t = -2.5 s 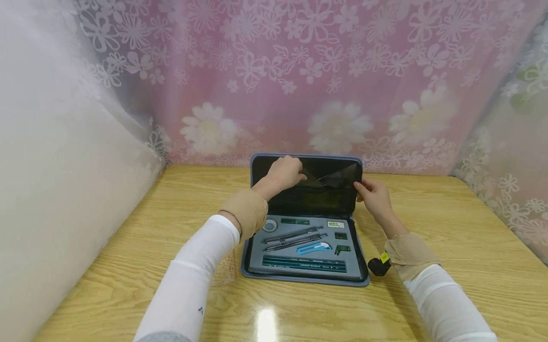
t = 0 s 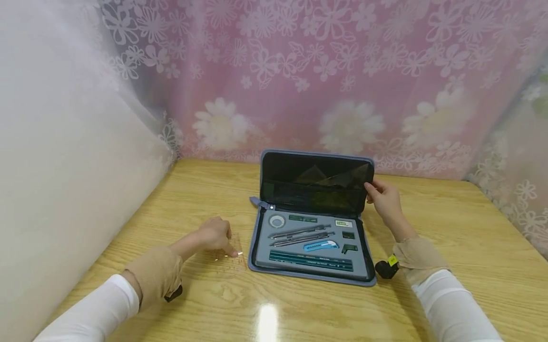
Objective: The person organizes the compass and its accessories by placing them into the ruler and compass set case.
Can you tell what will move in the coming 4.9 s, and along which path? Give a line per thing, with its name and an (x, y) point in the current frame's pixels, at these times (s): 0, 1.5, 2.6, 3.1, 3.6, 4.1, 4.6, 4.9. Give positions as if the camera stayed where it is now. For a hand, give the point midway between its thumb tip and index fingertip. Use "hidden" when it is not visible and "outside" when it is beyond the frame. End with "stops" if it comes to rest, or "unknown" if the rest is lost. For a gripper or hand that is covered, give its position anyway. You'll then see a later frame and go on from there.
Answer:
blue zippered compass set case: (314, 219) (313, 219) (314, 219) (314, 218) (313, 221) (313, 240) stops
clear plastic protractor: (230, 260) (288, 165) (288, 182) hidden hidden hidden hidden hidden
left hand: (240, 246) (297, 155) (297, 171) (286, 154) (279, 171) (273, 242) (278, 267) (301, 266)
right hand: (369, 182) (369, 183) (369, 183) (369, 182) (375, 178) (373, 248) (369, 271) (372, 269)

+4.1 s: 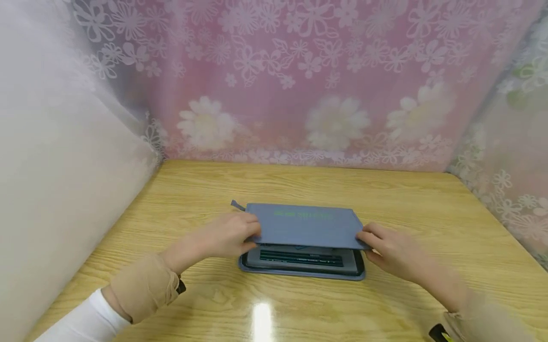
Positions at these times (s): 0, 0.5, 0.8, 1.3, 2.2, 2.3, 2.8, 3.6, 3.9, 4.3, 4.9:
left hand: (263, 242) (269, 266) (292, 264) (298, 265) (301, 265) stops
right hand: (361, 243) (358, 266) (361, 263) (365, 216) (358, 214) (359, 215) (368, 226) (365, 231) (367, 236) (373, 247) (379, 258)

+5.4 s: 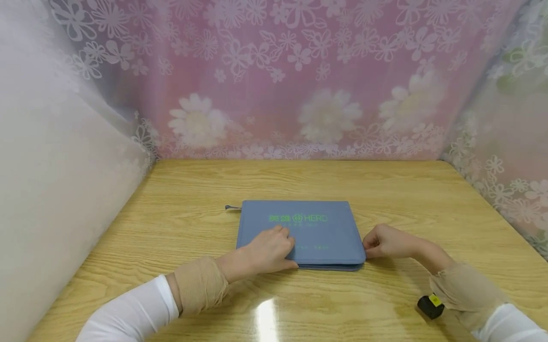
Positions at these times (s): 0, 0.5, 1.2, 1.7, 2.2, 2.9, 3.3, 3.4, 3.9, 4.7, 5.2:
blue zippered compass set case: (300, 234) (301, 230) (301, 229) (302, 228) (302, 229) (306, 231) (308, 235) (310, 236) (313, 233) stops
left hand: (298, 258) (301, 256) (303, 253) (269, 209) (257, 207) (260, 235) (267, 255) (269, 259) (281, 271) (291, 269) (292, 269)
right hand: (373, 256) (375, 260) (372, 266) (364, 267) (367, 263) (372, 232) (365, 216) (361, 212) (346, 199) (340, 193) (342, 203)

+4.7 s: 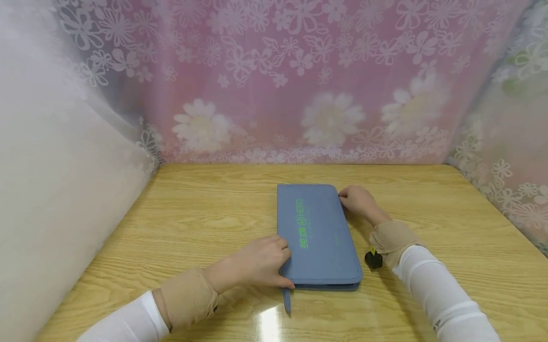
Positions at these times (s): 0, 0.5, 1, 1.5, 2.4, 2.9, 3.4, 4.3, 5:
blue zippered compass set case: (315, 235) (316, 235) (316, 235) (316, 235) (315, 234) (315, 235) (314, 234) (313, 228) (312, 224)
left hand: (293, 274) (294, 274) (294, 273) (294, 273) (293, 272) (293, 272) (292, 272) (292, 264) (291, 259)
right hand: (343, 198) (346, 207) (352, 222) (354, 231) (366, 259) (371, 271) (372, 288) (363, 280) (357, 282)

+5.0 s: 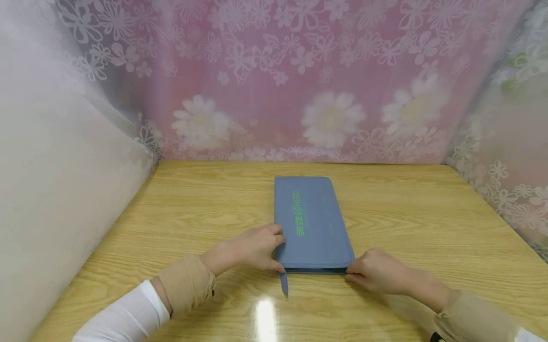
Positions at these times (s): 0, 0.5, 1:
right hand: (355, 280) (339, 279) unknown

